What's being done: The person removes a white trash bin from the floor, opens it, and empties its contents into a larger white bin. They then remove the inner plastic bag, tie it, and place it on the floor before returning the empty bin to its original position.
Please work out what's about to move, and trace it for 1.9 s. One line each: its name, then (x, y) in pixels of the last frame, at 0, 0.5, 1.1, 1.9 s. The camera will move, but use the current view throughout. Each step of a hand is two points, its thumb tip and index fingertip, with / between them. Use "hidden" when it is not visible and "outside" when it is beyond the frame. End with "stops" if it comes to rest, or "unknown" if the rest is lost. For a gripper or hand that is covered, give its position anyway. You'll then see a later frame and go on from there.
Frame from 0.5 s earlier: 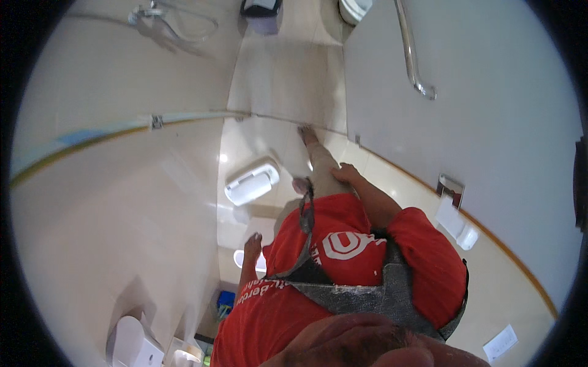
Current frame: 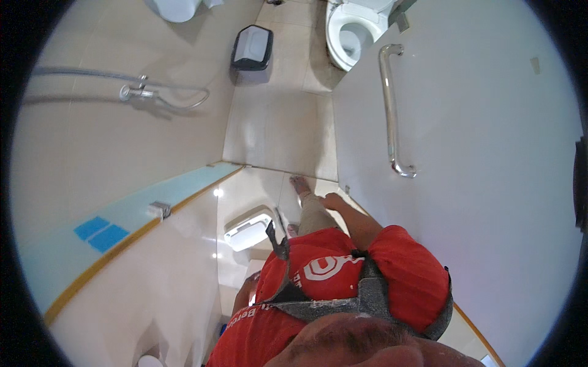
left hand: (265, 273)/(264, 269) (271, 273)/(268, 268) (327, 311)/(328, 306) (335, 303)/(341, 300)
right hand: (316, 198)/(327, 200) (321, 194)/(330, 193) (305, 226)/(306, 218) (251, 213)/(249, 210)

